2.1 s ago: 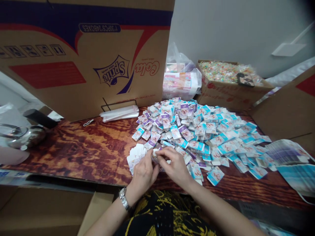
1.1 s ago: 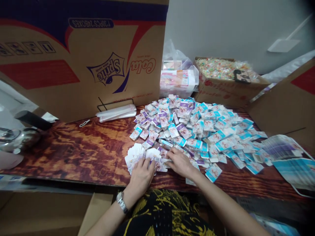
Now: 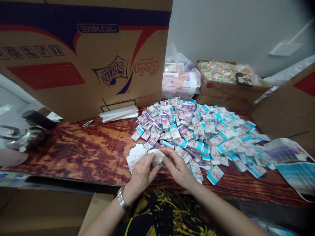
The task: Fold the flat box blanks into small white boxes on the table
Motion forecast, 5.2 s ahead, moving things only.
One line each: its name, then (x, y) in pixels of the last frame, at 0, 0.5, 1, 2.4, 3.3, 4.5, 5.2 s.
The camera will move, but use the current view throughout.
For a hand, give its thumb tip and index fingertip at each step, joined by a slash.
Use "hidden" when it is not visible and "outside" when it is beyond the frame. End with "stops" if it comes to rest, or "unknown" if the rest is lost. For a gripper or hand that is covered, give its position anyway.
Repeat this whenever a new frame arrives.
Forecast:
small white and purple box: (156, 157) (157, 156) (162, 122) hidden hidden hidden hidden
left hand: (158, 165)/(157, 157) (156, 163)/(154, 148) (154, 161)/(149, 147) (153, 162)/(149, 150) (155, 164)/(155, 153) (155, 169)/(156, 163) (153, 161)/(149, 148)
right hand: (163, 160)/(157, 156) (161, 158)/(155, 155) (171, 128)/(175, 117) (159, 162)/(154, 155) (158, 152)/(155, 152) (162, 160)/(160, 152) (160, 161)/(155, 153)

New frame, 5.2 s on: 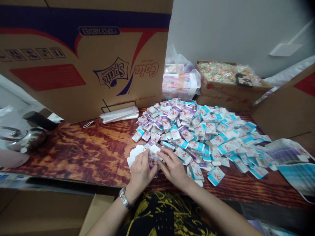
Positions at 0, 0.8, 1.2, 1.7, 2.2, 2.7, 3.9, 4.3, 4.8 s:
small white and purple box: (154, 157) (156, 158) (156, 158) (164, 132) hidden hidden hidden hidden hidden
left hand: (154, 162)/(150, 149) (155, 165)/(155, 155) (155, 165)/(151, 149) (155, 163)/(147, 147) (157, 171)/(156, 161) (156, 165)/(152, 154) (154, 165)/(150, 151) (152, 163)/(148, 146) (153, 165)/(148, 148)
right hand: (161, 162)/(156, 155) (162, 156)/(156, 154) (159, 155)/(156, 154) (172, 134)/(172, 125) (163, 158)/(161, 151) (163, 155)/(161, 148) (156, 157)/(154, 156) (158, 162)/(150, 157) (158, 160)/(151, 155)

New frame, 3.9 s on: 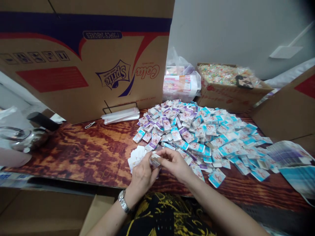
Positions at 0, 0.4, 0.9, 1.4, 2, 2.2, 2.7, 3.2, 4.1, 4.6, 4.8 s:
small white and purple box: (156, 160) (154, 158) (154, 158) (155, 159) (155, 160) (155, 160) (155, 158) (173, 113) (188, 115) stops
left hand: (155, 166)/(151, 152) (152, 164)/(149, 147) (154, 165)/(149, 148) (154, 165)/(150, 149) (154, 165)/(150, 148) (154, 164)/(149, 148) (152, 165)/(149, 148) (153, 164)/(148, 149) (154, 171)/(154, 164) (154, 166)/(154, 157) (154, 164)/(148, 149)
right hand: (157, 158)/(155, 156) (158, 162)/(151, 157) (159, 161)/(152, 156) (161, 161)/(152, 157) (161, 160)/(154, 157) (161, 161)/(155, 155) (159, 164)/(153, 154) (179, 124)/(181, 117) (160, 163)/(159, 161) (157, 161)/(157, 160) (161, 163)/(158, 157)

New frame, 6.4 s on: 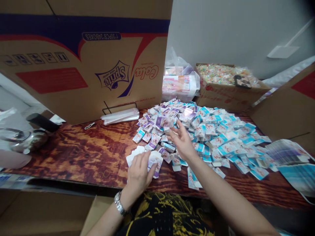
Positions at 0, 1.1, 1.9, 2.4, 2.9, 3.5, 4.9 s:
small white and purple box: hidden hidden hidden hidden (154, 159) (155, 157) (161, 123)
left hand: (155, 165)/(151, 152) (154, 163)/(150, 151) (155, 166)/(152, 151) (153, 164)/(149, 146) (155, 173)/(156, 165) (154, 166)/(151, 152) (135, 169)/(132, 162)
right hand: (171, 132)/(176, 121) (160, 159)/(157, 152) (158, 157)/(156, 156) (156, 160)/(152, 151) (160, 164)/(158, 159) (157, 160)/(156, 159) (169, 132)/(174, 121)

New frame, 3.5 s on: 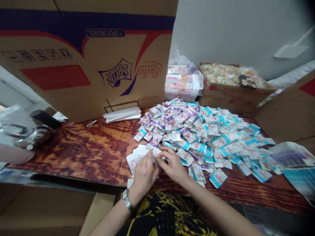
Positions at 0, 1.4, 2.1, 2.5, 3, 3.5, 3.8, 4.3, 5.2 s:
small white and purple box: (157, 156) (164, 123) hidden hidden hidden hidden hidden hidden hidden
small white and purple box: hidden (138, 181) (139, 176) (148, 160) (152, 156) (153, 159) (155, 161) (154, 160) (154, 158)
left hand: (156, 165)/(153, 151) (137, 167)/(134, 160) (134, 175)/(132, 178) (156, 165)/(152, 155) (152, 164)/(148, 149) (155, 166)/(149, 154) (156, 168)/(155, 158) (154, 166)/(152, 153) (154, 165)/(149, 149)
right hand: (159, 159)/(157, 159) (171, 131)/(177, 120) (145, 180)/(144, 180) (153, 176)/(144, 167) (158, 166)/(151, 156) (162, 155)/(155, 152) (159, 155)/(155, 159) (157, 158)/(151, 156) (160, 161)/(150, 155)

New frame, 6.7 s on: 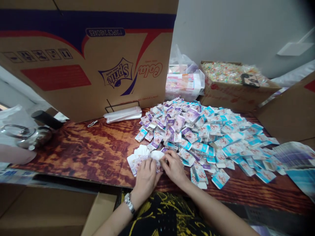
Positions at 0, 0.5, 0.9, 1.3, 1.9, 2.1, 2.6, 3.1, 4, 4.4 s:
small white and purple box: (157, 159) (157, 156) (158, 160) (155, 157) (157, 157) (157, 158) (157, 160) (156, 160) (163, 121) hidden
left hand: (160, 170)/(157, 161) (156, 164)/(152, 150) (158, 167)/(156, 155) (154, 165)/(152, 149) (154, 164)/(152, 149) (154, 165)/(152, 149) (156, 167)/(153, 150) (156, 167)/(151, 149) (156, 163)/(148, 146) (157, 173)/(157, 165)
right hand: (163, 159)/(162, 161) (164, 163)/(160, 156) (161, 155)/(158, 154) (159, 165)/(152, 157) (156, 162)/(153, 152) (156, 162)/(152, 154) (160, 156)/(156, 155) (162, 160)/(154, 155) (170, 126)/(170, 119) (167, 165)/(167, 161)

